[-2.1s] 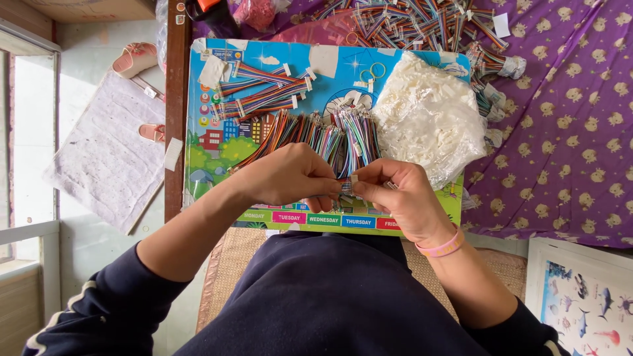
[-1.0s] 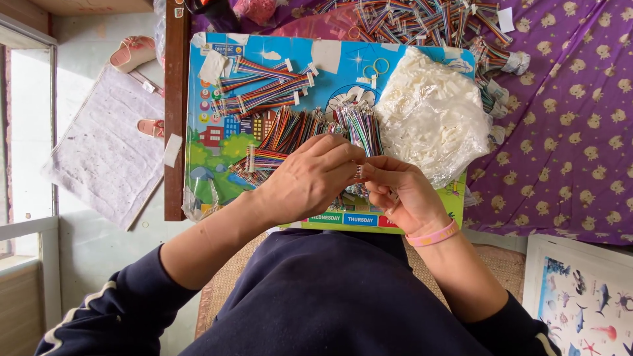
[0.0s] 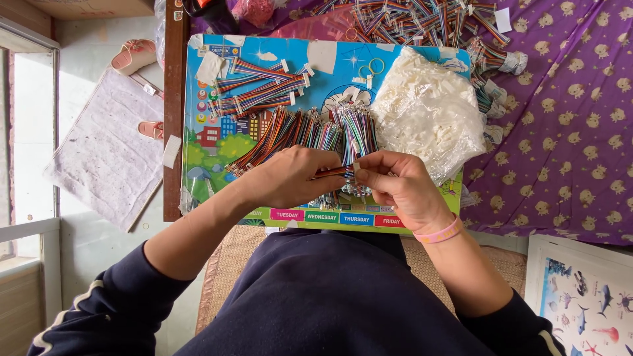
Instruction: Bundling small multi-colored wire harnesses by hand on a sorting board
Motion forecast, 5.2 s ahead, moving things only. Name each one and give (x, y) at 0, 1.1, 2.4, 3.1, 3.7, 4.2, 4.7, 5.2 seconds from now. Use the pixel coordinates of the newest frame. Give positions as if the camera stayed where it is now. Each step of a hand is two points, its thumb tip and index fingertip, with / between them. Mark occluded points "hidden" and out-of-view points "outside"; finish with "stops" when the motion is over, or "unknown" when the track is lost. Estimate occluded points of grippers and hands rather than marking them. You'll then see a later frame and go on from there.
multi-colored wire harness: (328, 173) (259, 90) hidden hidden hidden hidden hidden hidden
multi-colored wire harness: hidden hidden (321, 147) (325, 195) (314, 197) (307, 192) (304, 198) (288, 189)
left hand: (343, 178)/(333, 183) (276, 96)/(277, 85) (315, 99)/(325, 100) (363, 165)/(361, 178) (358, 162)/(358, 172) (343, 159)/(345, 170) (348, 178)/(347, 190) (343, 183)/(343, 188)
right hand: (357, 173)/(355, 165) (341, 183)/(341, 191) (336, 198)/(337, 209) (363, 137)/(354, 155) (358, 136)/(350, 155) (366, 156)/(353, 142) (358, 169)/(346, 159) (364, 176)/(353, 167)

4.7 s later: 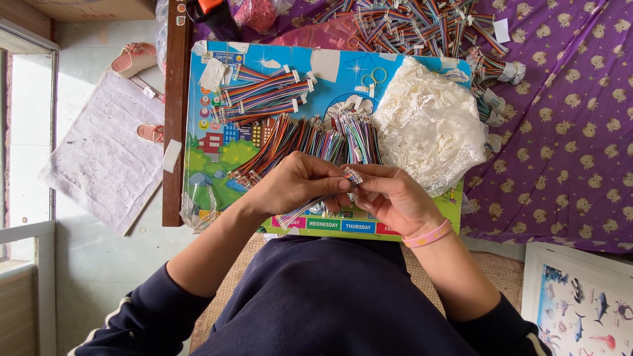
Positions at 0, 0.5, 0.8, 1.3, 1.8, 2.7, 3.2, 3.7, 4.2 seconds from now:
multi-colored wire harness: (307, 207) (291, 198) (290, 198) (289, 197) (287, 197) (283, 205) (332, 185) (333, 171) (258, 115)
left hand: (351, 188)/(350, 200) (346, 193)/(346, 197) (346, 196)/(345, 200) (344, 196)/(344, 200) (345, 199)/(346, 201) (342, 193)/(342, 204) (338, 189)/(335, 203) (342, 172)/(335, 189) (305, 147)/(285, 143)
right hand: (359, 178)/(348, 168) (366, 185)/(356, 176) (364, 187)/(354, 176) (363, 187)/(354, 177) (360, 190)/(352, 181) (349, 189)/(346, 182) (346, 187)/(343, 179) (350, 173)/(349, 166) (372, 150)/(365, 147)

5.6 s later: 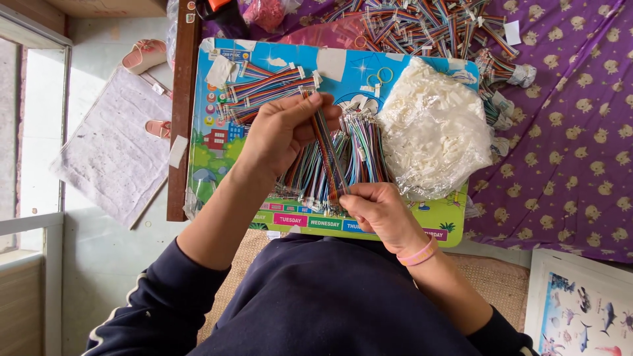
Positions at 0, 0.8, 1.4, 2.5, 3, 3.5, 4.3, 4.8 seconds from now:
multi-colored wire harness: (325, 150) (330, 200) (330, 201) (312, 205) (298, 203) (293, 201) (337, 192) (295, 203)
left hand: (321, 95)/(330, 98) (369, 170)/(366, 182) (369, 168)/(369, 182) (356, 194)/(357, 200) (350, 198)/(349, 202) (348, 198)/(345, 204) (345, 194)/(344, 206) (342, 195)/(341, 202)
right hand: (342, 202)/(344, 211) (365, 146)/(355, 150) (368, 151)/(360, 155) (364, 184)/(351, 157) (368, 190)/(359, 180) (366, 192)/(357, 182) (360, 190)/(358, 185) (353, 190)/(351, 187)

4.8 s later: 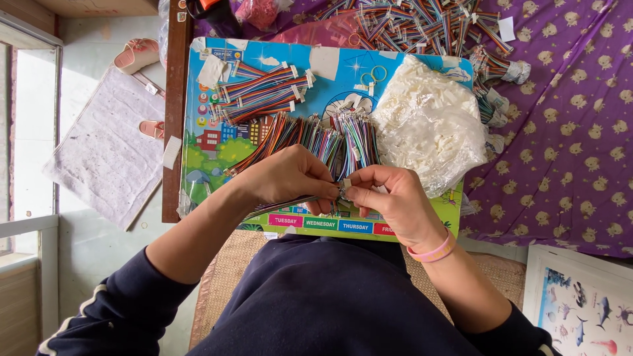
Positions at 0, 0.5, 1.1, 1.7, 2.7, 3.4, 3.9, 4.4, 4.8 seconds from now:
multi-colored wire harness: (289, 203) (293, 204) (332, 185) (327, 174) hidden hidden hidden hidden hidden
multi-colored wire harness: hidden hidden hidden hidden (328, 136) (329, 128) (335, 126) (321, 146) (329, 202)
left hand: (336, 195)/(335, 202) (340, 188)/(340, 209) (340, 184)/(335, 204) (337, 173)/(334, 186) (328, 168)/(325, 180) (350, 146)/(341, 166) (342, 163)/(335, 181) (315, 98)/(324, 111) (366, 170)/(358, 183)
right hand: (348, 189)/(346, 186) (352, 185)/(351, 177) (351, 184)/(349, 176) (347, 173)/(344, 167) (331, 178)/(325, 183) (338, 190)/(346, 197) (334, 189)/(345, 200) (336, 199)/(345, 208) (359, 147)/(350, 148)

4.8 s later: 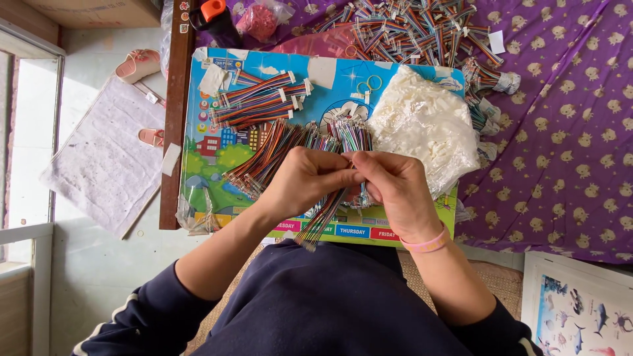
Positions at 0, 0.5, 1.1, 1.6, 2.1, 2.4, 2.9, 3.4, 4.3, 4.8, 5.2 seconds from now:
multi-colored wire harness: (327, 210) (325, 217) (317, 215) (309, 204) (302, 215) (301, 214) (301, 219) (298, 215) (291, 211) stops
left hand: (363, 178)/(355, 191) (361, 186)/(358, 191) (354, 186)/(353, 192) (342, 173)/(345, 178) (341, 195)/(343, 202) (340, 195)/(343, 201) (347, 216)/(349, 216) (341, 210)/(343, 212) (341, 206)/(341, 209) (341, 209)/(341, 211) (341, 212)/(340, 212)
right hand: (356, 156)/(347, 157) (351, 156)/(343, 164) (355, 168)/(347, 166) (373, 174)/(355, 149) (360, 191)/(350, 176) (350, 196)/(339, 173) (353, 199)/(342, 181) (363, 195)/(353, 188) (361, 198)/(353, 190) stops

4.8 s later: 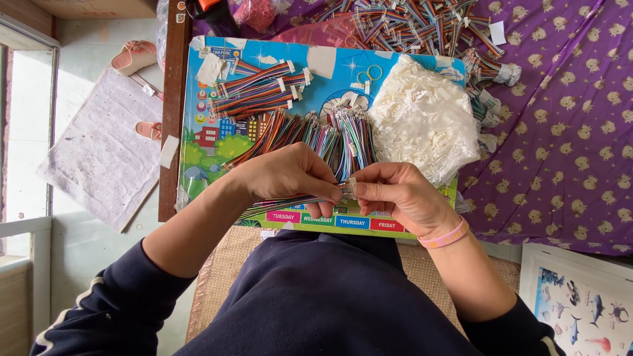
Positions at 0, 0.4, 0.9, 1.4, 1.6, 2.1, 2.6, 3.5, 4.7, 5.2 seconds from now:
multi-colored wire harness: (290, 202) (289, 202) (290, 203) (288, 201) (289, 203) (292, 208) (298, 196) (330, 169) hidden hidden
multi-colored wire harness: hidden hidden hidden hidden hidden hidden hidden hidden (303, 150) (325, 113)
left hand: (340, 199)/(341, 201) (340, 202)/(339, 202) (342, 204)/(343, 204) (339, 200)/(339, 205) (340, 196)/(340, 202) (341, 202)/(339, 211) (339, 187)/(338, 204) (341, 168)/(327, 185) (292, 153)/(288, 167) (333, 168)/(312, 133)
right hand: (358, 189)/(351, 181) (359, 191)/(350, 184) (361, 195)/(352, 188) (355, 191)/(350, 185) (353, 189)/(349, 183) (354, 195)/(353, 191) (355, 185)/(353, 180) (350, 170)/(348, 165) (303, 180)/(290, 187) (330, 176)/(323, 179)

